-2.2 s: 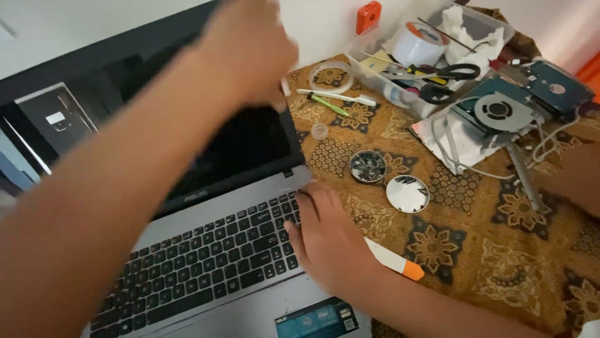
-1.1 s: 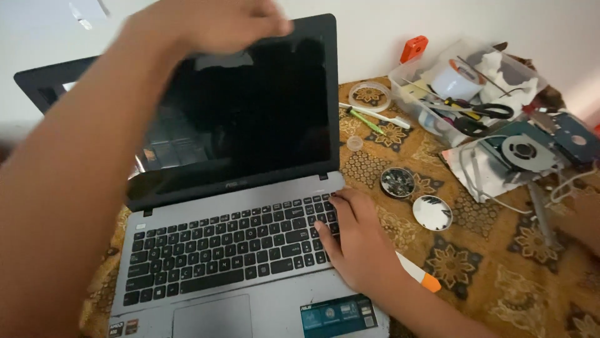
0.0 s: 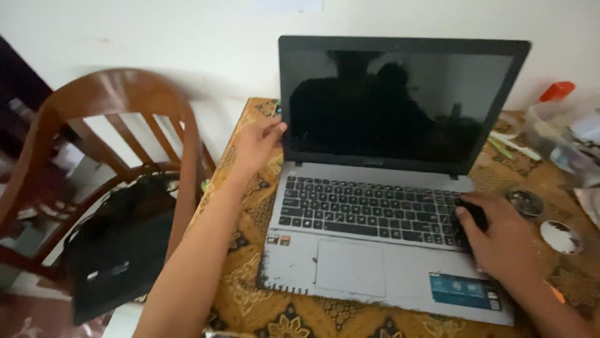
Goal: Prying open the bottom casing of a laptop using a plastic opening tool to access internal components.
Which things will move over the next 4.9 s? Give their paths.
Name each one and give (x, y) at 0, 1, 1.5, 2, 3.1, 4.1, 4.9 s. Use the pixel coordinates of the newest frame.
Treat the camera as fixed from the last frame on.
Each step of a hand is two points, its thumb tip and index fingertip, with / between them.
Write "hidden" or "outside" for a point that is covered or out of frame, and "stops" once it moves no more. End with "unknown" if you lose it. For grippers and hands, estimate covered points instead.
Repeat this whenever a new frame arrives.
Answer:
gray ASUS laptop: (369, 186) (371, 185) (371, 184) (371, 186) (370, 183) (353, 194) (342, 167)
left hand: (284, 125)/(283, 120) (320, 168)/(319, 166) (308, 165)/(303, 162) (291, 149)/(278, 140) (286, 136)/(291, 138) (262, 148)/(263, 146) (242, 131)/(243, 135)
right hand: (462, 210)/(462, 197) (466, 168)/(464, 169) (514, 173)/(512, 166) (469, 130)/(459, 115) (445, 129)/(440, 129) (454, 179)/(445, 191) (456, 148)/(445, 155)

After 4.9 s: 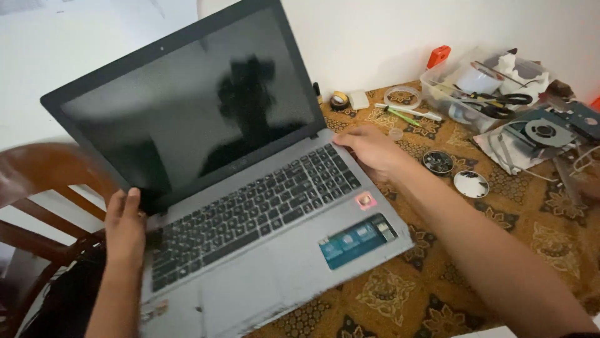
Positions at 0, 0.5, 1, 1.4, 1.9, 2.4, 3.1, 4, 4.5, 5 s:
gray ASUS laptop: (246, 190) (187, 239) (163, 259) (238, 185) (283, 190) (285, 192) (287, 193) (283, 193) stops
left hand: (133, 190)/(140, 193) (62, 259)/(62, 250) unknown
right hand: (334, 138)/(329, 147) (283, 184)/(281, 193) (259, 201)/(255, 204) (333, 148)/(326, 150) (365, 159)/(366, 165) (369, 161)/(370, 163) (368, 160)/(371, 154) (370, 160)/(369, 152) (379, 164)/(370, 156) (436, 231)/(427, 214)

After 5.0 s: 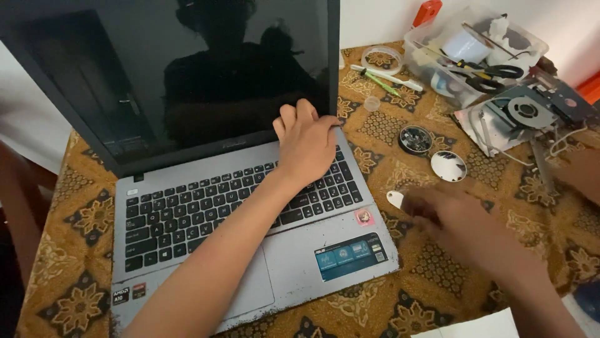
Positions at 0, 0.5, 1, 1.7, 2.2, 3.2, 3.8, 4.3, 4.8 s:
flat pry tool with orange tip: (401, 202) (392, 116) (380, 122) (377, 138) (385, 153) (413, 184) (413, 189) (419, 197) (416, 195)
left hand: (332, 127)/(338, 121) (329, 127)/(336, 127) (328, 130)/(336, 127) (329, 132)/(335, 127) (356, 148)/(336, 127) (361, 153)/(339, 138) (363, 153)/(340, 154) (361, 153)/(341, 156) (361, 153)/(342, 146)
right hand: (413, 223)/(404, 203) (391, 113)/(385, 116) (384, 118)/(382, 116) (377, 135)/(393, 109) (369, 162)/(397, 127) (385, 195)/(409, 153) (391, 200)/(419, 158) (394, 204)/(424, 165) (389, 199)/(422, 167)

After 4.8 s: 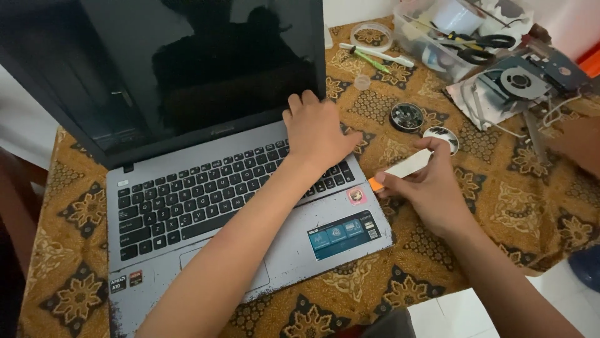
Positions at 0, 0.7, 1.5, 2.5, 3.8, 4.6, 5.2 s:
flat pry tool with orange tip: (403, 168) (406, 170) (405, 176) (424, 221) (409, 271) (354, 295) (271, 330)
left hand: (352, 132)/(332, 126) (383, 158)/(358, 181) (386, 159)/(363, 179) (380, 190)/(370, 177) (165, 213)/(154, 181) (158, 210)/(154, 182) (147, 208)/(151, 183)
right hand: (381, 177)/(413, 143) (386, 177)/(419, 146) (383, 189)/(415, 155) (403, 238)/(429, 193) (394, 268)/(400, 245) (341, 294)/(344, 268) (259, 332)/(262, 305)

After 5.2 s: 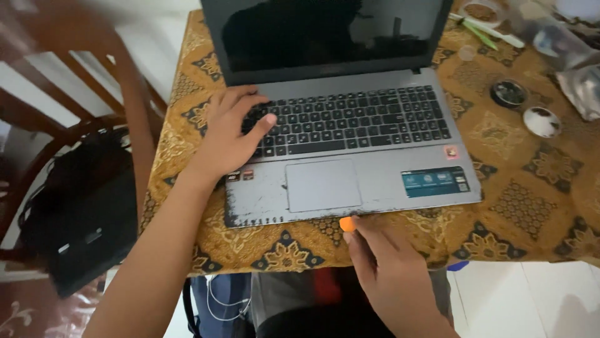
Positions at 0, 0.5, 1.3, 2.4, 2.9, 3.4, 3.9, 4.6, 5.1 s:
gray ASUS laptop: (334, 97) (326, 100) (345, 97) (346, 99) (341, 98) (334, 98) (328, 98) (321, 98) (306, 94)
flat pry tool with orange tip: (361, 242) (340, 244) (439, 233) (435, 232) (403, 233) (375, 236) (355, 234) (298, 241) (307, 218)
left hand: (271, 117)/(269, 101) (269, 117)/(269, 100) (272, 117)/(271, 101) (274, 114)/(273, 99) (273, 115)/(272, 99) (272, 114)/(271, 100) (268, 113)/(270, 100) (256, 113)/(265, 100) (213, 182)/(229, 169)
right hand: (350, 241)/(355, 221) (331, 243)/(337, 224) (426, 227)/(437, 215) (425, 228)/(434, 214) (395, 232)/(404, 218) (371, 239)/(376, 224) (349, 239)/(354, 224) (292, 249)/(298, 237) (306, 231)/(300, 209)

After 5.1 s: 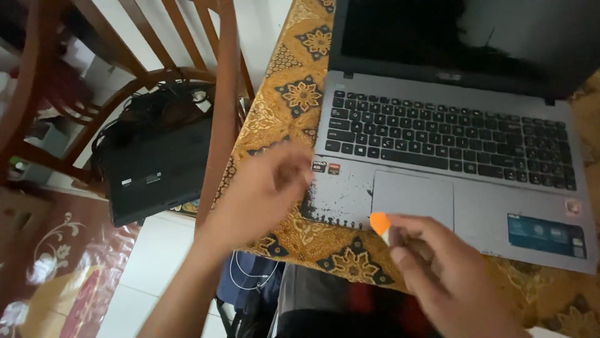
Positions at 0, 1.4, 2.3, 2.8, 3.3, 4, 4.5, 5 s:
gray ASUS laptop: (444, 107) (462, 111) (473, 112) (478, 112) (471, 115) (477, 120) (484, 119) (476, 116)
flat pry tool with orange tip: (389, 237) (419, 283) (413, 291) (403, 288) (378, 283) (386, 249) (425, 258) (422, 252)
left hand: (308, 174)/(324, 163) (428, 269)/(424, 269) (431, 262)/(426, 257) (410, 253)/(413, 252) (382, 250)/(388, 252) (391, 255)/(377, 255) (427, 260)/(416, 269) (426, 252)/(409, 266)
right hand: (388, 251)/(380, 223) (518, 266)/(536, 233) (513, 264)/(542, 238) (517, 265)/(544, 240) (518, 264)/(539, 241) (525, 263)/(548, 245) stops

